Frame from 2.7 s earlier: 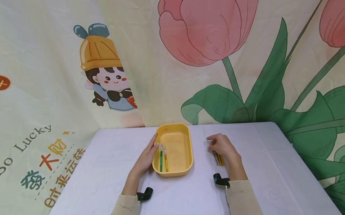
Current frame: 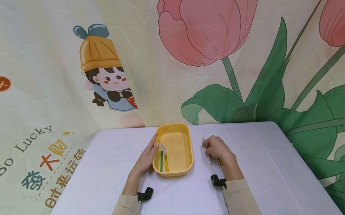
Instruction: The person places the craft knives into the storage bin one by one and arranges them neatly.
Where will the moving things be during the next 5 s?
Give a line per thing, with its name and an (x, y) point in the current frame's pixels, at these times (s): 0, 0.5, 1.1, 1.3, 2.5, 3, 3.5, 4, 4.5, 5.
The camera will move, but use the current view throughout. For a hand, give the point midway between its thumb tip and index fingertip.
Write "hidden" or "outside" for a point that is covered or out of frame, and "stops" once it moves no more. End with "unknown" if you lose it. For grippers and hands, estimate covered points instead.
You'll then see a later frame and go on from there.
silver craft knife: (208, 152) (205, 148) (203, 145) (202, 143) (195, 136) (190, 136) (184, 139) (181, 140) (178, 141) (176, 142)
right hand: (194, 148) (192, 143) (190, 139) (190, 137) (183, 132) (178, 133) (173, 135) (169, 136) (167, 137) (164, 138)

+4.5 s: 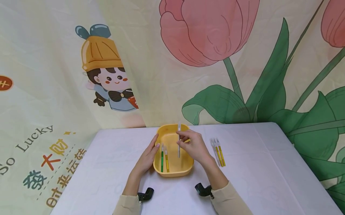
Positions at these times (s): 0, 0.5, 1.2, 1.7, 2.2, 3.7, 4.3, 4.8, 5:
silver craft knife: (179, 142) (177, 142) (172, 144) (171, 145) (169, 146) (168, 153) (169, 160) stops
right hand: (168, 137) (165, 138) (160, 141) (159, 142) (158, 142) (157, 149) (158, 154) stops

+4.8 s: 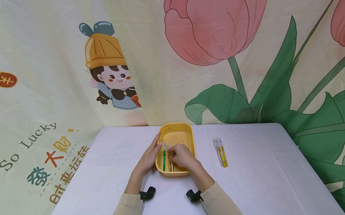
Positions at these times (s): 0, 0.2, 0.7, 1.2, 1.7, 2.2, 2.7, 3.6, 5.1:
right hand: (159, 155) (159, 156) (159, 156) (159, 156) (159, 155) (160, 151) (163, 145) (172, 138) (190, 132)

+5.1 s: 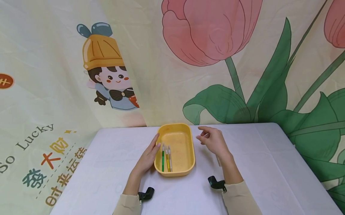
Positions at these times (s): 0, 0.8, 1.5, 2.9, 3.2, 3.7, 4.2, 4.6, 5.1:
right hand: (188, 132) (193, 132) (197, 137) (202, 143) (202, 144) (199, 147) (198, 148) stops

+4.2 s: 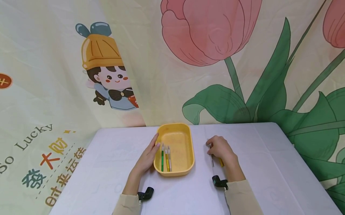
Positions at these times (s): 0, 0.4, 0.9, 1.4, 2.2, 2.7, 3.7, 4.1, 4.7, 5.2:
silver craft knife: (211, 153) (211, 154) (211, 153) (210, 153) (209, 152) (206, 147) (202, 142) (202, 141) (200, 139) (194, 138)
right hand: (197, 148) (196, 148) (196, 149) (197, 148) (195, 146) (193, 139) (190, 135) (190, 135) (187, 133) (182, 132)

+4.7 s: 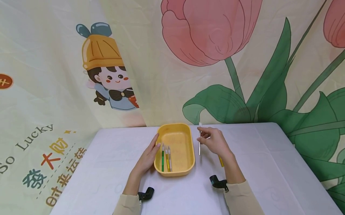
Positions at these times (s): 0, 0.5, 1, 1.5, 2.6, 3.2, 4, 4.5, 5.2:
silver craft knife: (200, 139) (194, 138) (191, 139) (187, 139) (183, 141) (178, 144) (175, 146) (173, 148) (171, 151)
right hand: (188, 133) (182, 132) (180, 133) (176, 133) (171, 135) (166, 138) (163, 140) (162, 142) (160, 145)

